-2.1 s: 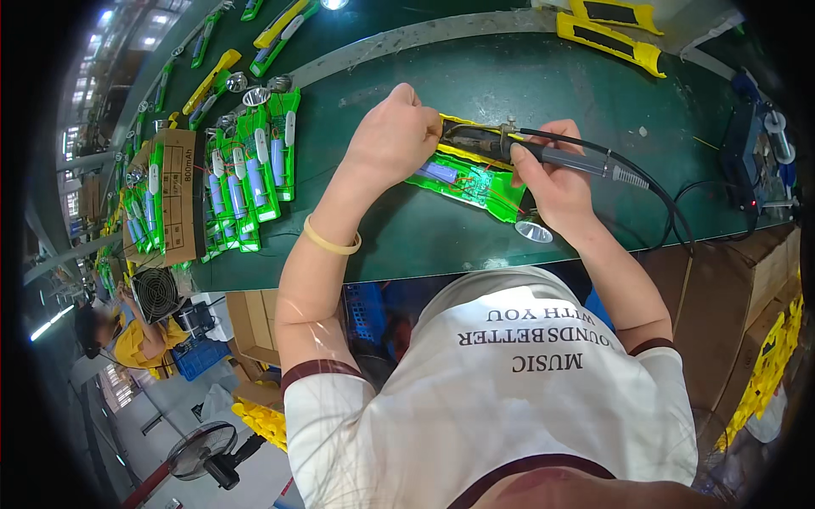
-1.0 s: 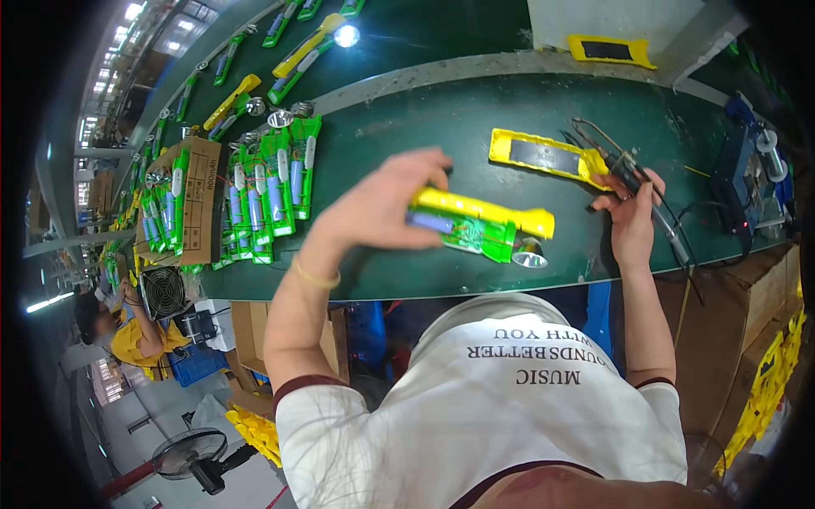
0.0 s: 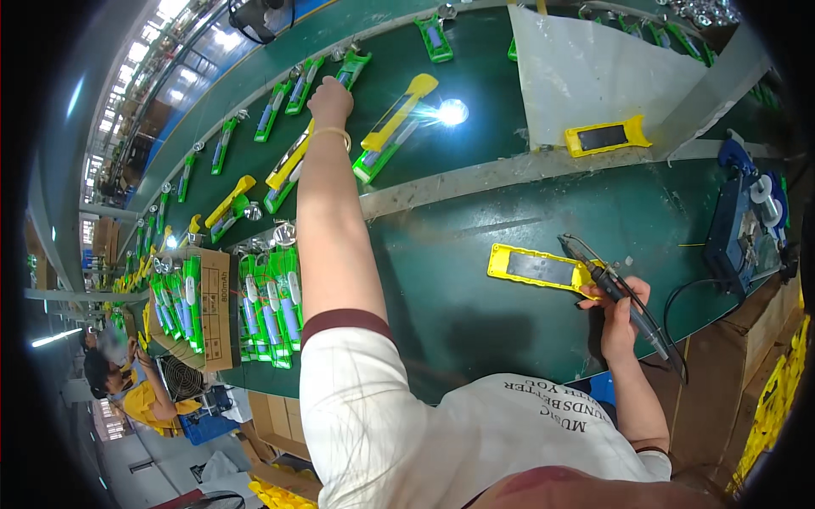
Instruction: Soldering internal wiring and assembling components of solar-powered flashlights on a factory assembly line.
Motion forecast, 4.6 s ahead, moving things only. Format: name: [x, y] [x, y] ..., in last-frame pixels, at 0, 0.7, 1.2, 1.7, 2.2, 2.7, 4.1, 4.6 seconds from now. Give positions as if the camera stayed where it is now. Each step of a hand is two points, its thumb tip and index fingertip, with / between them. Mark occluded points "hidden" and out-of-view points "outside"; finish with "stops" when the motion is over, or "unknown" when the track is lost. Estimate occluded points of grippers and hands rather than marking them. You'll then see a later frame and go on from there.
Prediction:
soldering iron with solder feed tube: [620, 295] [592, 297] [622, 328] [598, 340] [589, 338] [594, 337] [605, 331] [602, 340]
yellow flashlight shell with solar panel: [542, 268] [492, 295] stops
green flashlight body with battery and reflector: [349, 71] [495, 352] [504, 369] [509, 358] [507, 360] [504, 361] [503, 378] [505, 374]
left hand: [347, 93]/[328, 86] [448, 344]/[451, 313] [483, 348]/[491, 339] [487, 340]/[488, 334] [486, 340]/[487, 337] [484, 337]/[482, 334] [477, 348]/[468, 335] [484, 344]/[491, 340]
right hand: [627, 301]/[620, 281] [594, 289]/[581, 277] [623, 331]/[629, 313] [585, 338]/[602, 326] [572, 335]/[589, 325] [578, 338]/[591, 326] [596, 331]/[606, 314] [595, 338]/[603, 326]

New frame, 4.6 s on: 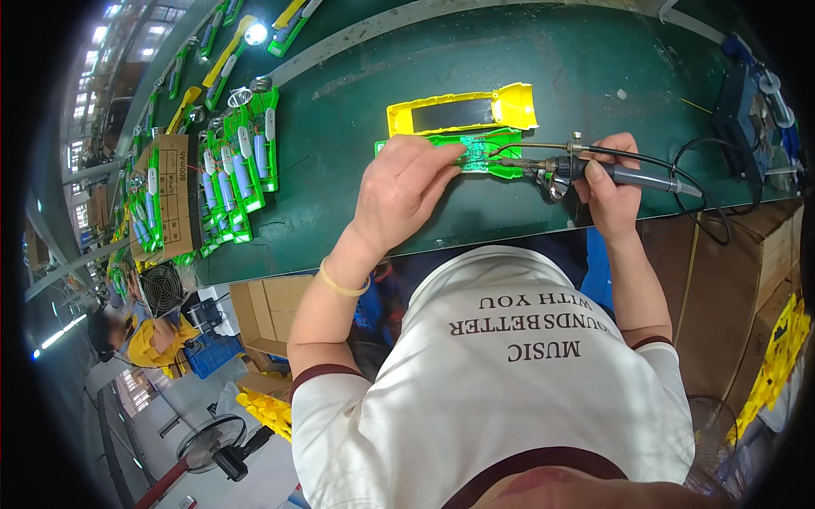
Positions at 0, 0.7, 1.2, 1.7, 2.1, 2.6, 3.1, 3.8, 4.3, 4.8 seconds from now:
soldering iron with solder feed tube: [599, 172] [586, 173] [628, 157] [610, 89] [594, 120] [597, 152] [598, 154] [595, 159] [581, 157] [587, 161]
yellow flashlight shell with solar panel: [458, 113] [458, 113] [458, 113] [458, 113] [451, 128] [453, 133] stops
green flashlight body with battery and reflector: [453, 154] [453, 155] [454, 153] [448, 156] [423, 168] [422, 173] stops
left hand: [449, 168]/[454, 157] [453, 175]/[462, 166] [459, 163]/[466, 152] [497, 142]/[495, 131] [463, 142]/[466, 134] [468, 148]/[465, 147] [476, 146]/[467, 141] [469, 146]/[465, 142] stops
right hand: [589, 165]/[599, 156] [564, 172]/[582, 159] [628, 150]/[631, 141] [605, 76]/[602, 68] [592, 112]/[596, 106] [580, 149]/[594, 140] [586, 153]/[598, 142] [575, 157]/[588, 144] [562, 160]/[576, 147] [569, 159]/[581, 146]

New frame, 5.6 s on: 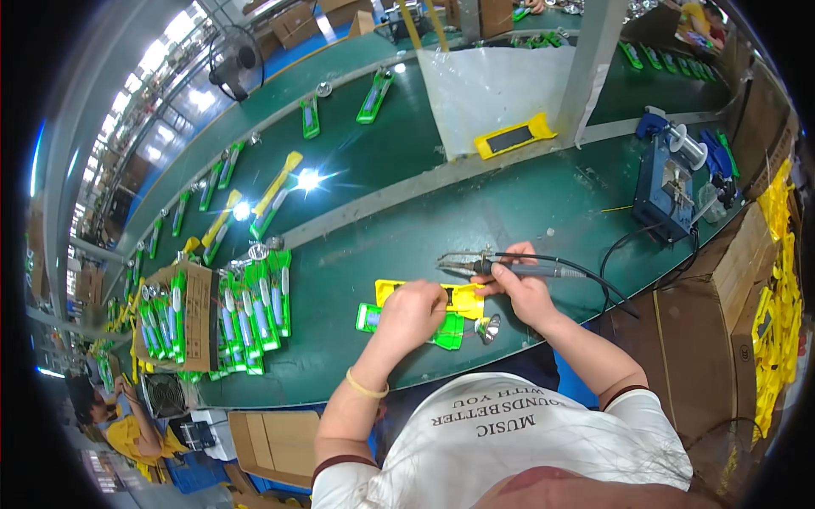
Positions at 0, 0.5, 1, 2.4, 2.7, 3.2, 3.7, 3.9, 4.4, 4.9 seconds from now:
soldering iron with solder feed tube: [512, 268] [513, 270] [516, 265] [485, 293] [482, 302] [477, 303] [476, 305] [475, 302] [518, 292] [561, 257]
left hand: [440, 303]/[438, 303] [447, 307]/[445, 305] [400, 303]/[396, 293] [391, 301]/[395, 299] stops
right hand: [497, 269]/[504, 258] [502, 270]/[509, 261] [503, 267]/[514, 254] [460, 298]/[474, 285] [462, 307]/[474, 294] [457, 308]/[472, 296] [454, 309]/[469, 298] [454, 307]/[469, 295] [503, 293]/[516, 279] [552, 249]/[554, 243]

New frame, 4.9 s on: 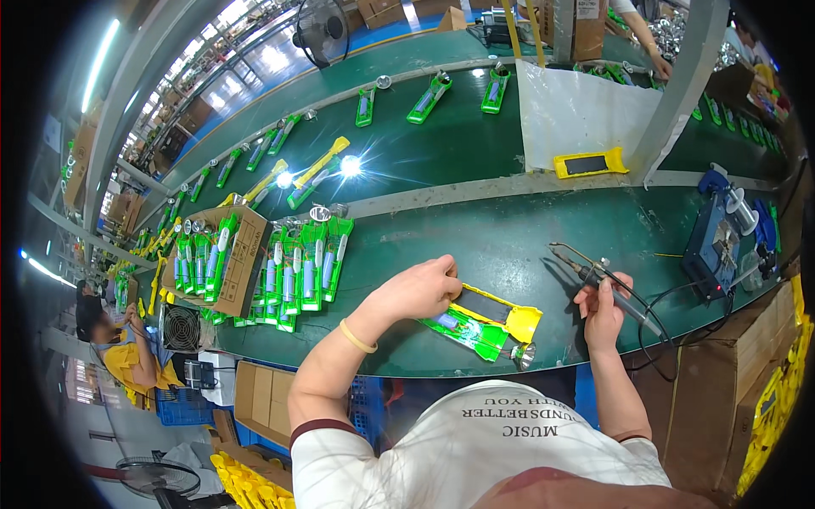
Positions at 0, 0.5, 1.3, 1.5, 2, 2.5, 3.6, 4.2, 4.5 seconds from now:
soldering iron with solder feed tube: [613, 291] [614, 291] [617, 289] [616, 291] [626, 295] [648, 295] [612, 248] [601, 238] [605, 241]
yellow flashlight shell with solar panel: [489, 308] [492, 308] [481, 325] [476, 320] [431, 139] [387, 142] stops
green flashlight body with battery and reflector: [461, 328] [461, 328] [460, 341] [467, 335] [435, 149] [394, 159] stops
yellow flashlight shell with solar panel: [590, 164] [590, 164] [590, 164] [590, 164] [590, 164] [589, 177] [517, 221] [507, 217] [494, 245]
green flashlight body with battery and reflector: [429, 98] [429, 98] [429, 98] [429, 98] [429, 98] [429, 98] [400, 73] [524, 248] [509, 273]
left hand: [447, 300]/[450, 298] [448, 297]/[450, 299] [440, 333]/[446, 305] [439, 330]/[439, 304] [418, 157]/[411, 142] [567, 191]/[564, 179] [397, 95]/[384, 85] [486, 264]/[496, 237] [470, 293]/[484, 252]
right hand: [607, 282]/[609, 277] [610, 280]/[611, 275] [616, 280]/[616, 275] [616, 281]/[616, 277] [631, 285]/[625, 282] [659, 299]/[651, 286] [615, 241]/[607, 230] [605, 226]/[592, 225] [610, 231]/[600, 230]

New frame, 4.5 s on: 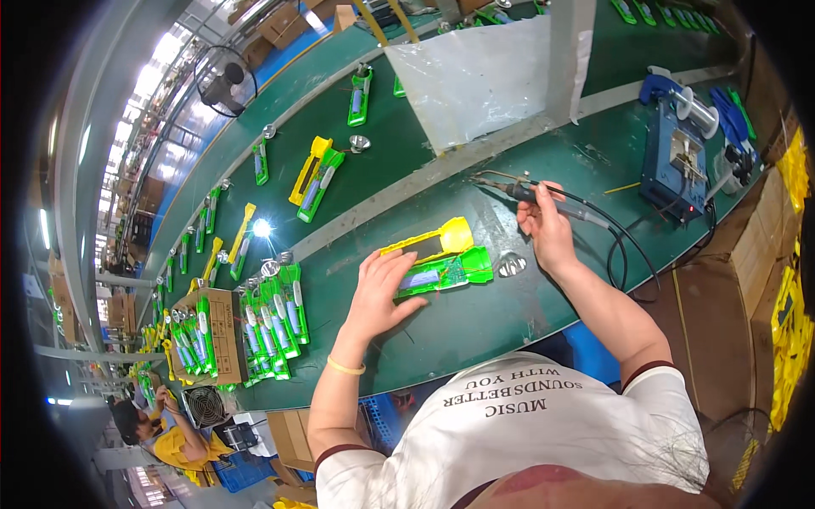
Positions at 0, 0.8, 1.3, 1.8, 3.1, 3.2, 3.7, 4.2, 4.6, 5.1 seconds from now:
soldering iron with solder feed tube: [541, 199] [579, 219] [569, 275] [580, 243] [575, 241] [574, 240] [576, 243] [569, 253] [536, 276] [518, 282]
yellow flashlight shell with solar panel: [427, 244] [403, 259] stops
green flashlight body with battery and reflector: [442, 274] [417, 288] stops
left hand: [419, 298]/[416, 258] [405, 308]/[395, 274] [404, 311]/[386, 275] [305, 382]/[319, 369] [299, 425]/[291, 404] [309, 423]/[300, 401] [238, 455]/[223, 458] [377, 324]/[365, 294] [403, 310]/[398, 291] [420, 297]/[421, 291]
right hand: [543, 187]/[533, 188] [572, 211]/[573, 205] [550, 277]/[568, 259] [568, 233]/[572, 227] [566, 231]/[570, 226] [564, 230]/[570, 226] [568, 235]/[573, 227] [570, 245]/[569, 233] [528, 275]/[534, 262] [500, 282]/[512, 271]

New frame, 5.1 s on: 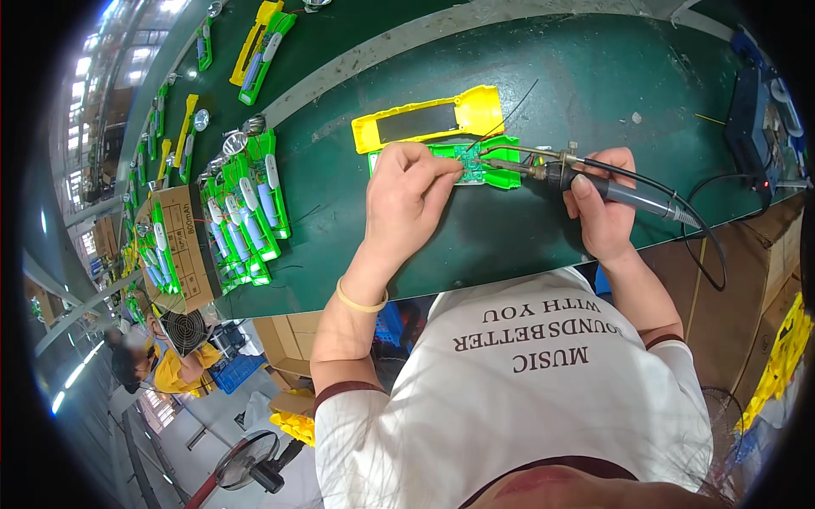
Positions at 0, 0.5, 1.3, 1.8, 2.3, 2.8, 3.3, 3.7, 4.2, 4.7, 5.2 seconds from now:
left hand: [451, 178]/[454, 171] [449, 176]/[449, 166] [451, 175]/[449, 169] [450, 170]/[450, 163] [454, 178]/[453, 174] [433, 207]/[419, 203] [448, 190]/[453, 183] [449, 188]/[459, 178] [449, 189]/[457, 180] [446, 186]/[458, 177] [452, 176]/[455, 168]
right hand: [576, 181]/[591, 170] [555, 186]/[573, 174] [567, 183]/[582, 172] [576, 176]/[588, 165] [574, 183]/[588, 172] [588, 175]/[601, 160] [589, 185]/[601, 175] [574, 191]/[588, 179] [566, 192]/[577, 180] [592, 185]/[601, 173] [593, 179]/[604, 167]

